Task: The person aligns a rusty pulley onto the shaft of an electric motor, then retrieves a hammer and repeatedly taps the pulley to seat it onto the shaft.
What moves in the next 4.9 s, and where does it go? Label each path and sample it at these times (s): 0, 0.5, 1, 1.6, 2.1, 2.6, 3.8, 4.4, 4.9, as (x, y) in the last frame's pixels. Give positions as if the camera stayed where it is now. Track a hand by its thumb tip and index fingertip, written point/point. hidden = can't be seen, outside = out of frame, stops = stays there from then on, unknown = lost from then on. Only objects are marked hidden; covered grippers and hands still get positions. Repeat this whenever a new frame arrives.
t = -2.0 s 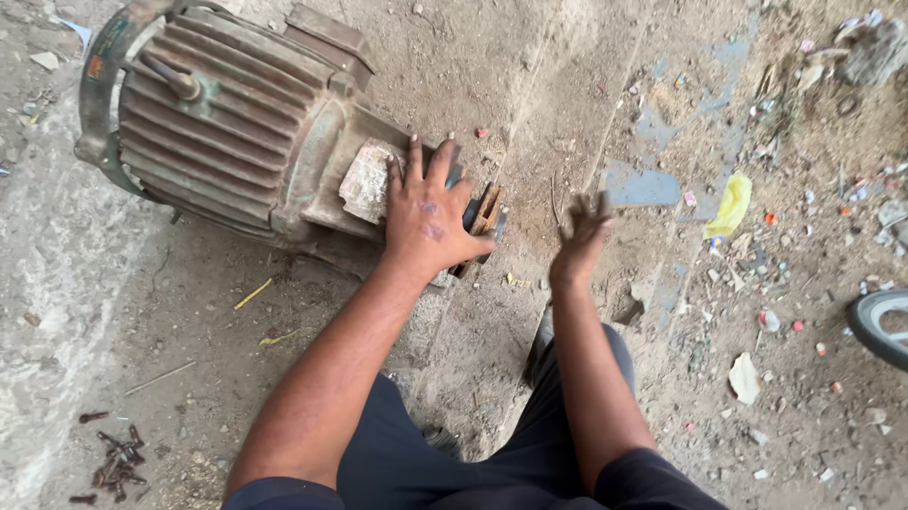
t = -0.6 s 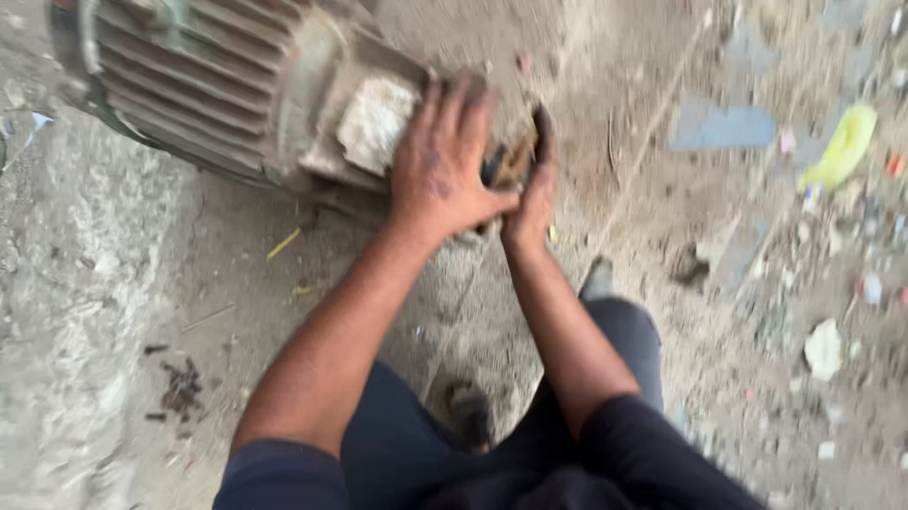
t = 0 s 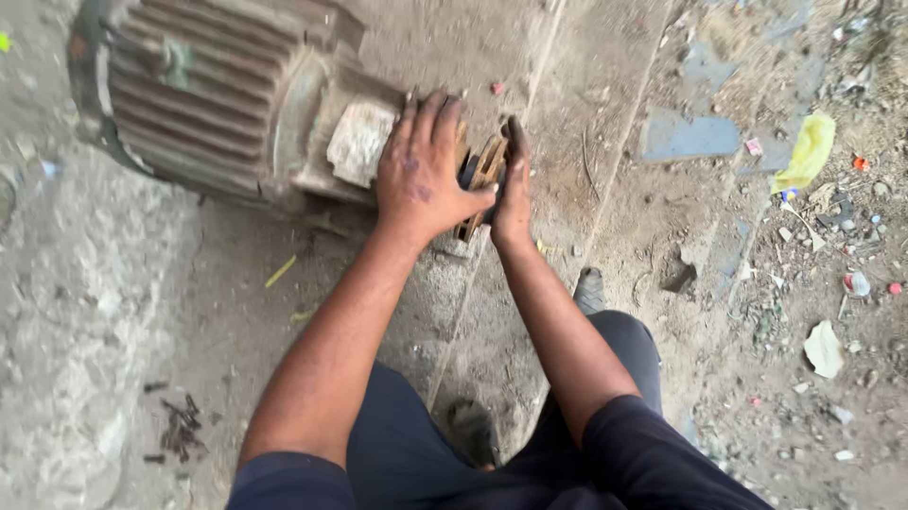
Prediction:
rusty round pulley: (485, 173) (492, 171) (491, 171) (494, 177) (490, 179) (490, 172) (483, 170) (487, 205) (485, 199)
left hand: (487, 195)/(451, 97) (494, 196)/(454, 99) (491, 200)/(450, 104) (504, 221)/(433, 108) (494, 214)/(444, 115) (490, 203)/(441, 111) (499, 215)/(443, 118) (503, 262)/(397, 262) (513, 249)/(410, 245)
right hand: (529, 158)/(521, 115) (552, 149)/(541, 111) (558, 140)/(542, 93) (514, 185)/(521, 142) (513, 184)/(520, 141) (523, 180)/(520, 127) (510, 124)/(463, 89) (484, 149)/(463, 112) (510, 162)/(462, 101)

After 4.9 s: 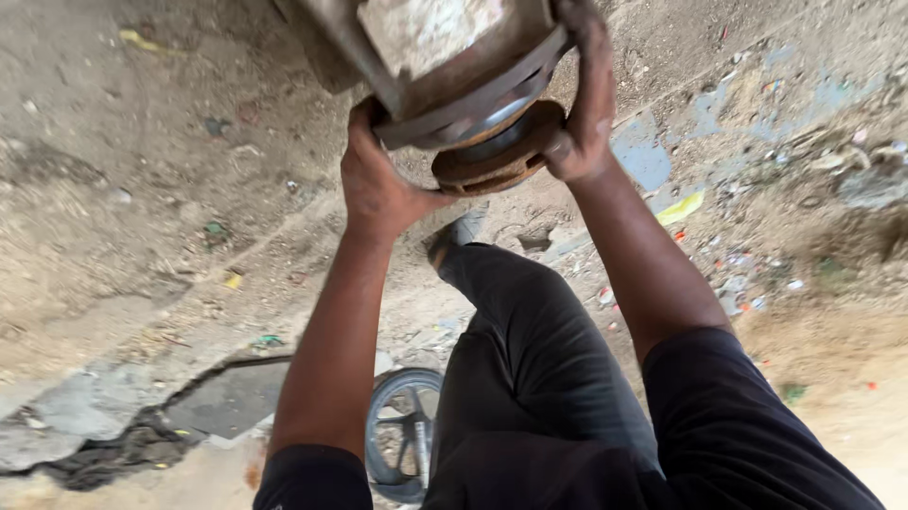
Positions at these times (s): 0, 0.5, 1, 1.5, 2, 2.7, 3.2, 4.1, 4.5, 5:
rusty round pulley: (498, 156) (499, 133) (505, 134) (501, 138) (502, 129) (502, 139) (499, 144) (492, 132) stops
left hand: (467, 187)/(371, 101) (493, 167)/(358, 87) (505, 164)/(364, 101) (507, 163)/(364, 104) (445, 176)/(362, 98) (440, 166)/(357, 97) (445, 187)/(374, 126) (465, 215)/(400, 171) (487, 334)/(524, 253) (446, 453)/(585, 404)
right hand: (554, 148)/(577, 19) (574, 65)/outside (591, 74)/outside (596, 80)/outside (633, 89)/outside (608, 81)/outside (615, 104)/outside (575, 148)/(598, 68) (552, 404)/(563, 349) (529, 492)/(537, 501)

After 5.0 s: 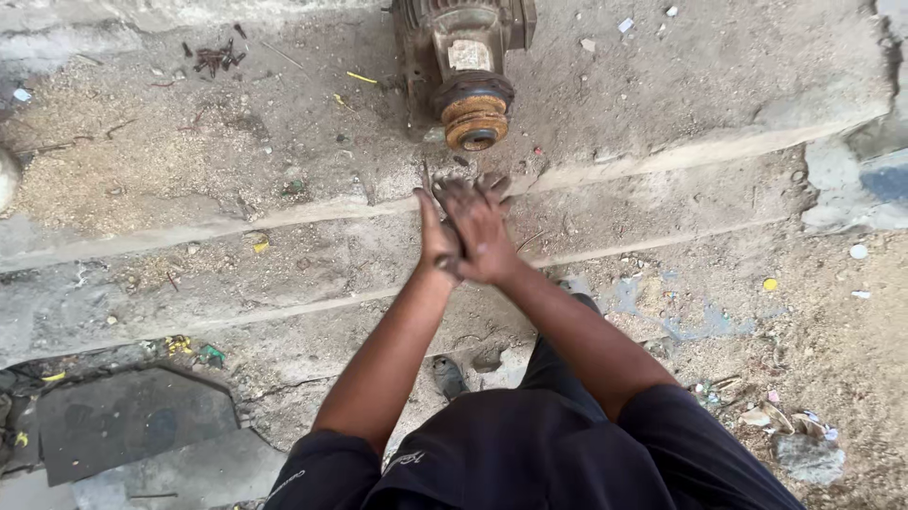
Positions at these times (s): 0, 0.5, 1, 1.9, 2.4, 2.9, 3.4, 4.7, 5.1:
left hand: (401, 189)/(482, 176) (377, 207)/(449, 201) (391, 154)/(424, 175) (104, 189)/(143, 196) outside outside outside outside outside
right hand: (435, 232)/(444, 176) (407, 251)/(410, 180) (447, 150)/(464, 96) (362, 130)/(364, 114) outside outside outside outside outside

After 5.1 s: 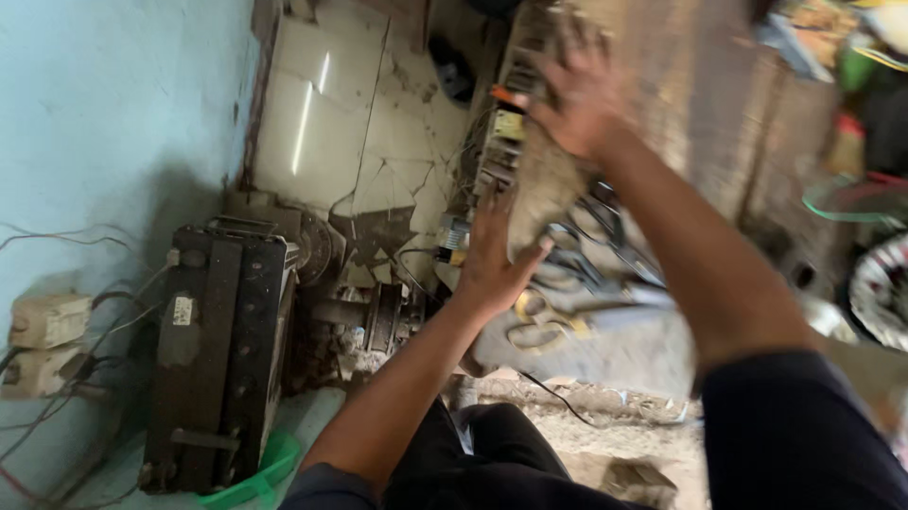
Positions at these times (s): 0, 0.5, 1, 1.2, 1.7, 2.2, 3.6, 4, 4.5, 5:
steel hammer with black grip: hidden hidden hidden hidden hidden hidden (419, 184) (622, 334) outside outside
left hand: (541, 227)/(498, 175) (509, 136)/(501, 116) (540, 184)/(542, 181) (555, 188)/(551, 183) (566, 190)/(540, 176) (564, 156)/(566, 142) (421, 240)/(401, 238) (581, 426)/(559, 406) outside outside/(557, 505)
right hand: (512, 95)/(521, 35) (554, 130)/(564, 99) (558, 130)/(574, 95) (563, 130)/(581, 93) (561, 129)/(577, 91) (555, 127)/(571, 88) (494, 113)/(527, 66) outside/(689, 406) outside outside

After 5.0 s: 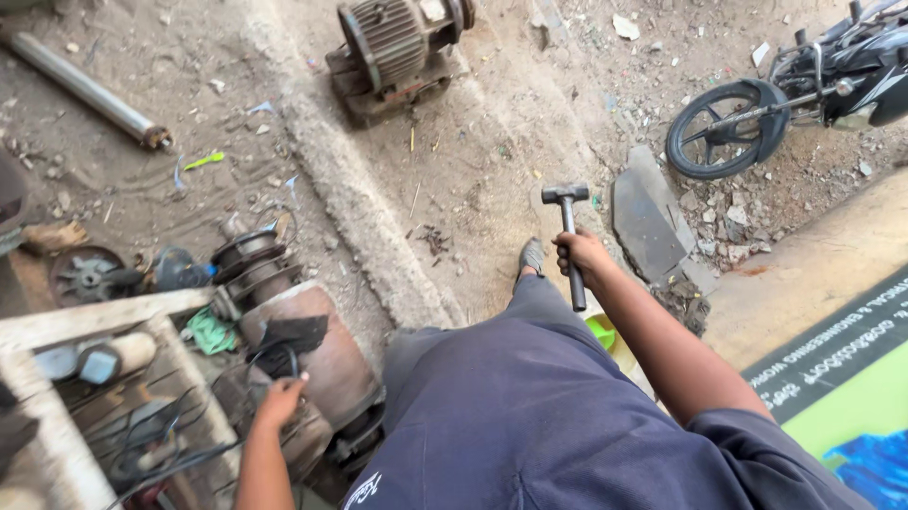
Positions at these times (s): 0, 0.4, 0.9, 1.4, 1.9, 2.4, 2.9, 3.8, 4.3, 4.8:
steel hammer with black grip: (570, 238) (628, 158) (601, 105) (549, 4) outside outside (508, 12) outside outside outside
left hand: (318, 359)/(315, 375) (438, 229)/(420, 239) (427, 176)/(412, 195) outside outside outside (472, 4)/outside outside (471, 3)/outside (469, 9)/(426, 2)
right hand: (553, 237)/(558, 236) (610, 165)/(605, 163) (589, 110)/(588, 122) (535, 10)/(535, 19) outside/(488, 1) (488, 2)/(488, 14) (499, 18)/(501, 29) outside/(490, 5) outside/(491, 1) outside/(504, 7)

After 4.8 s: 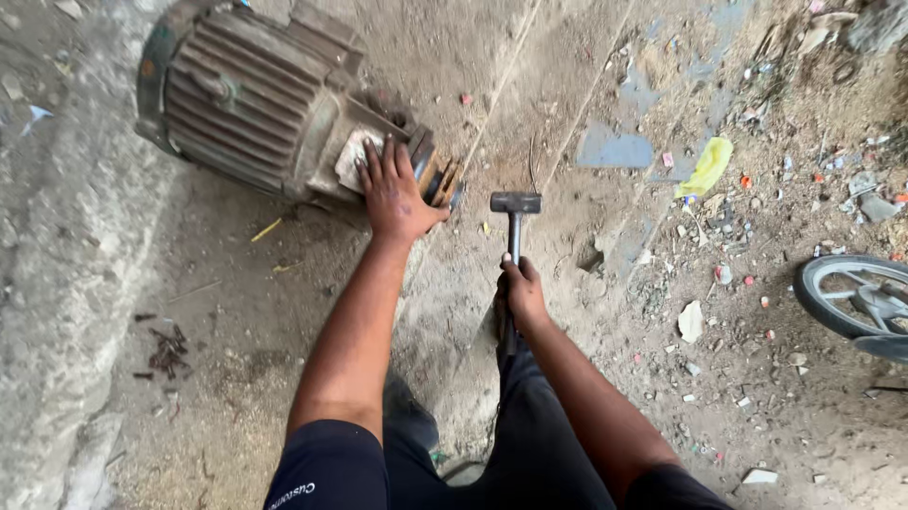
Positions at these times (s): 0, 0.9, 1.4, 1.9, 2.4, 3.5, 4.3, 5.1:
steel hammer with black grip: (512, 259) (464, 288) (464, 296) (428, 294) (308, 302) (305, 300) (305, 300) (414, 288)
left hand: (453, 208)/(399, 134) (461, 194)/(405, 118) (457, 188)/(400, 108) (457, 187)/(400, 111) (458, 190)/(402, 112) (457, 182)/(405, 109) (454, 189)/(406, 118) (452, 192)/(399, 112)
right hand: (502, 246)/(500, 257) (437, 273)/(448, 265) (449, 269)/(458, 264) (408, 286)/(418, 274) (335, 310)/(337, 294) (591, 281)/(607, 257) (415, 294)/(431, 272) (411, 291)/(421, 262)

